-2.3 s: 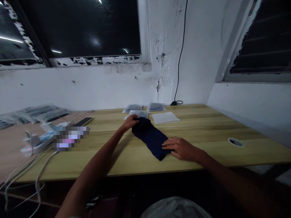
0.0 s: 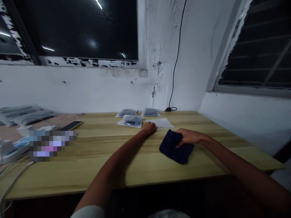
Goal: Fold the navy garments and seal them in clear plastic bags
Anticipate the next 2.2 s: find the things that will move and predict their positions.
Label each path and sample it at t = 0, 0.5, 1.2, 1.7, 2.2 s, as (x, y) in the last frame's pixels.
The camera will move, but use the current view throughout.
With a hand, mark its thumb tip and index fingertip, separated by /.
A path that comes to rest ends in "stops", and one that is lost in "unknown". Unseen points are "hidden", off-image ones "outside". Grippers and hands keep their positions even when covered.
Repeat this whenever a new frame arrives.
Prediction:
navy garment: (176, 147) (157, 148) (157, 136) (159, 134) (153, 133)
clear plastic bag: (161, 124) (169, 135) (159, 133) (154, 132) (152, 133)
left hand: (156, 128)/(154, 128) (158, 139)/(161, 134) (150, 135)/(152, 131) (154, 138)/(156, 136) (164, 143)/(163, 140)
right hand: (177, 148)/(174, 144) (164, 148)/(155, 146) (166, 140)/(161, 133) (164, 141)/(161, 142) (164, 139)/(164, 141)

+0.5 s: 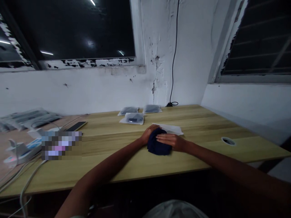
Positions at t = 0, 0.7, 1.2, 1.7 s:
navy garment: (159, 143) (159, 132) (160, 130) (154, 129)
clear plastic bag: (170, 130) (160, 128) (155, 128) (154, 129)
left hand: (160, 134)/(163, 129) (152, 131)/(153, 127) (156, 134)/(158, 132) (165, 138)/(165, 136)
right hand: (166, 143)/(157, 141) (168, 135)/(162, 129) (166, 136)/(163, 137) (166, 134)/(166, 136)

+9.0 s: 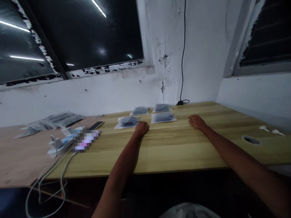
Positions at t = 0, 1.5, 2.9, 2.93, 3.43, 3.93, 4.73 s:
navy garment: (163, 117) (163, 118) (162, 124) (163, 124) (166, 123) (163, 126) (165, 124)
clear plastic bag: (163, 117) (163, 118) (158, 122) (158, 122) (165, 117) (171, 115) (171, 115)
left hand: (148, 125)/(147, 127) (161, 127)/(164, 120) (160, 127)/(162, 123) (160, 127)/(162, 124) (158, 123)/(161, 122) (159, 119)/(157, 123) (170, 131)/(168, 128)
right hand: (189, 119)/(188, 118) (167, 125)/(165, 125) (165, 128)/(165, 127) (166, 127)/(166, 127) (174, 122)/(173, 124) (169, 119)/(167, 121) (164, 127)/(162, 123)

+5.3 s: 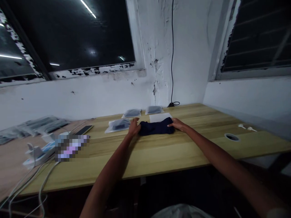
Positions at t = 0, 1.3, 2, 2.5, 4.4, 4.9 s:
navy garment: (156, 127) (156, 131) (162, 137) (162, 136) (160, 130) (161, 129)
left hand: (141, 126)/(141, 121) (136, 127)/(133, 130) (135, 131)/(135, 132) (142, 125)/(140, 125) (138, 129)/(139, 128) (146, 122)/(143, 118)
right hand: (168, 126)/(166, 122) (173, 123)/(171, 127) (169, 129)/(167, 127) (171, 122)/(173, 119) unknown

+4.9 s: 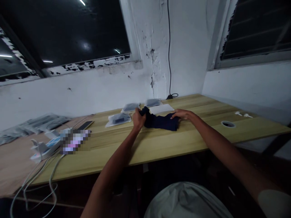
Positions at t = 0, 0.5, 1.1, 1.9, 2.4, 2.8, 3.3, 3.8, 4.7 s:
navy garment: (159, 121) (163, 123) (159, 120) (170, 104) (151, 131) (155, 126) (162, 120) (157, 120) (150, 117)
clear plastic bag: (162, 108) (162, 108) (162, 108) (158, 118) (160, 117) (152, 114) (158, 115) (160, 117) (150, 117)
left hand: (144, 115)/(141, 111) (166, 132)/(167, 129) (151, 119)/(152, 113) (150, 125)/(150, 124) (152, 122)/(152, 120) (150, 123)/(152, 117) (158, 126)/(162, 117) (152, 121)/(153, 120) (156, 127)/(156, 121)
right hand: (170, 119)/(170, 117) (158, 115)/(157, 117) (162, 125)/(152, 120) (167, 107)/(169, 102) (154, 132)/(147, 128) (158, 126)/(151, 124) (164, 118)/(165, 120) (158, 125)/(153, 121) (163, 120)/(160, 121)

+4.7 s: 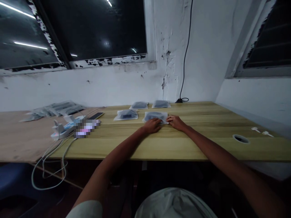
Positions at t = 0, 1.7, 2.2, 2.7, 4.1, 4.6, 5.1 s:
navy garment: (156, 117) (162, 116) (162, 116) (162, 116) (159, 110) stops
clear plastic bag: (156, 117) (163, 116) (163, 116) (163, 116) (160, 111) stops
plastic bag packed with a dark garment: (126, 114) (126, 114) (126, 114) (126, 114) (125, 115) (128, 119) (145, 127)
left hand: (161, 128)/(162, 122) (132, 118)/(133, 116) (97, 125)/(94, 127) (114, 125)/(113, 123) (133, 121)/(134, 119) (140, 124)/(141, 124) (163, 130)/(163, 130)
right hand: (169, 122)/(165, 122) (177, 121)/(173, 116) (164, 126)/(160, 122) (164, 126)/(161, 124) (160, 119)/(158, 113) unknown

